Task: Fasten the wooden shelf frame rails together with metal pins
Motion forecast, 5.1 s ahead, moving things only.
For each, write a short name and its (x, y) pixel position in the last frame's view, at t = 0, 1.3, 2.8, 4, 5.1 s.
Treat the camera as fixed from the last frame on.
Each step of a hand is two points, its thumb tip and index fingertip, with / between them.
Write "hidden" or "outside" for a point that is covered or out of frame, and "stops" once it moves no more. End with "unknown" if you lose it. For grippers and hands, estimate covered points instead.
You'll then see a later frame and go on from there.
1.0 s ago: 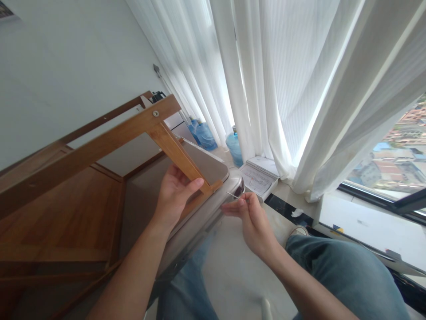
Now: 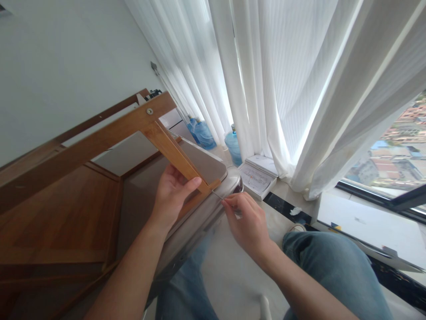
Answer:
right hand: (226, 203)/(227, 210) (218, 210)/(215, 207) (224, 206)/(223, 203) (223, 215)/(219, 207) (227, 208)/(222, 202)

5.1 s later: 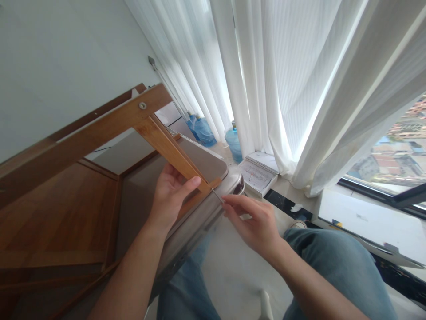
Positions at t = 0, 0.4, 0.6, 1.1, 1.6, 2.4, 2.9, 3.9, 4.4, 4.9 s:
left hand: (201, 178)/(190, 160) (201, 178)/(189, 158) (200, 178)/(190, 159) (201, 178)/(190, 160) (200, 179)/(190, 159) (200, 178)/(190, 168) stops

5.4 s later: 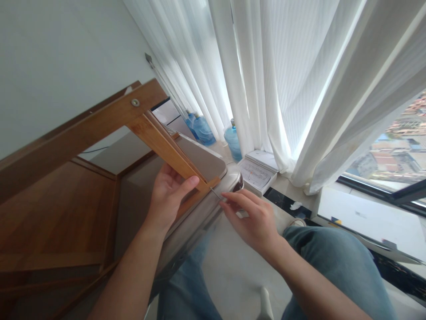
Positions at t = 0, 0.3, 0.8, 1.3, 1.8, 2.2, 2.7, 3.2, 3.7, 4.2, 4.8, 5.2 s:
left hand: (198, 178)/(189, 168) (197, 178)/(187, 170) (198, 178)/(188, 168) (198, 177)/(190, 166) (198, 177)/(191, 164) (197, 177)/(190, 161) (198, 177)/(191, 162) (198, 177)/(190, 163) (198, 177)/(191, 163) (197, 177)/(190, 164) (197, 176)/(191, 164) (204, 195)/(194, 184)
right hand: (225, 204)/(221, 196) (225, 208)/(218, 204) (221, 213)/(216, 205) (221, 209)/(217, 205) (225, 199)/(220, 197) (225, 209)/(221, 194) (222, 202)/(220, 206) (219, 201)/(218, 191) (220, 199)/(217, 198) (224, 205)/(218, 201) (219, 203)/(216, 200) (235, 196)/(230, 181)

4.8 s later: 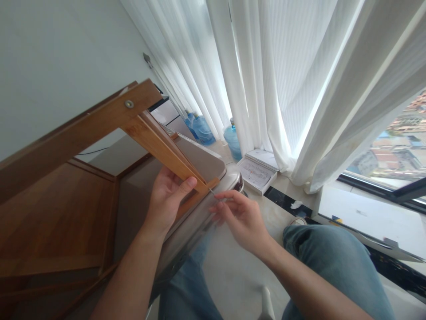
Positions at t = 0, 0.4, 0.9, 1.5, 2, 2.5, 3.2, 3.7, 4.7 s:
wooden shelf frame: (83, 194) (84, 195) (77, 198) (75, 198) (78, 196) (79, 196) (73, 199) (73, 200) (64, 205)
left hand: (196, 178)/(189, 165) (203, 196)/(193, 185) (204, 200)/(206, 191) (206, 202)/(206, 199) (205, 198)/(198, 191) (208, 195)/(204, 184) (198, 198)/(198, 187) (200, 196)/(200, 187) (185, 198)/(185, 185)
right hand: (219, 204)/(216, 201) (234, 197)/(229, 182) (253, 192)/(244, 181) (256, 192)/(245, 181) (239, 193)/(229, 189) (234, 205)/(234, 207) (212, 192)/(211, 193) (210, 193)/(214, 192) (225, 194)/(229, 205)

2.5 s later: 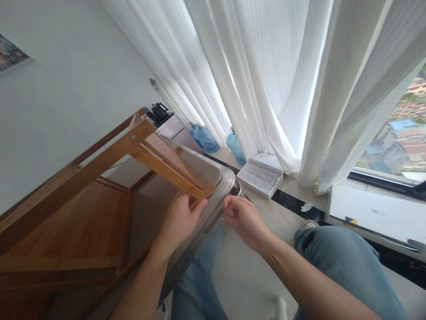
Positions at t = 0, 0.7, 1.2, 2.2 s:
wooden shelf frame: (101, 204) (97, 207) (97, 208) (92, 212)
left hand: (205, 200)/(202, 191) (197, 203)/(197, 194) (199, 201)/(198, 193) (184, 203)/(184, 192)
right hand: (227, 207)/(227, 209) (208, 197)/(208, 198) (208, 198)/(211, 197) (217, 197)/(221, 207)

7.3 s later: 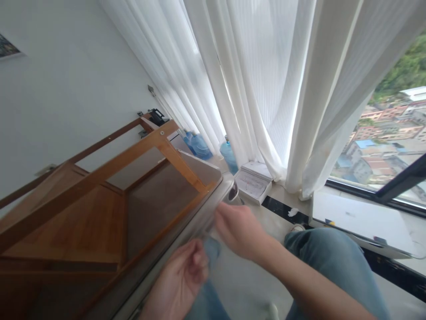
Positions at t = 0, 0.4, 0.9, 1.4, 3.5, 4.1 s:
wooden shelf frame: (100, 206) (100, 206) (77, 194) (72, 193) hidden (30, 196)
left hand: (199, 246)/(197, 246) (176, 198)/(174, 198) (207, 179)/(204, 187) (205, 172)/(199, 177) unknown
right hand: (218, 219)/(223, 229) (216, 198)/(219, 205) (214, 192)/(216, 198) (214, 191)/(216, 199) (202, 179)/(207, 190) (202, 178)/(206, 189)

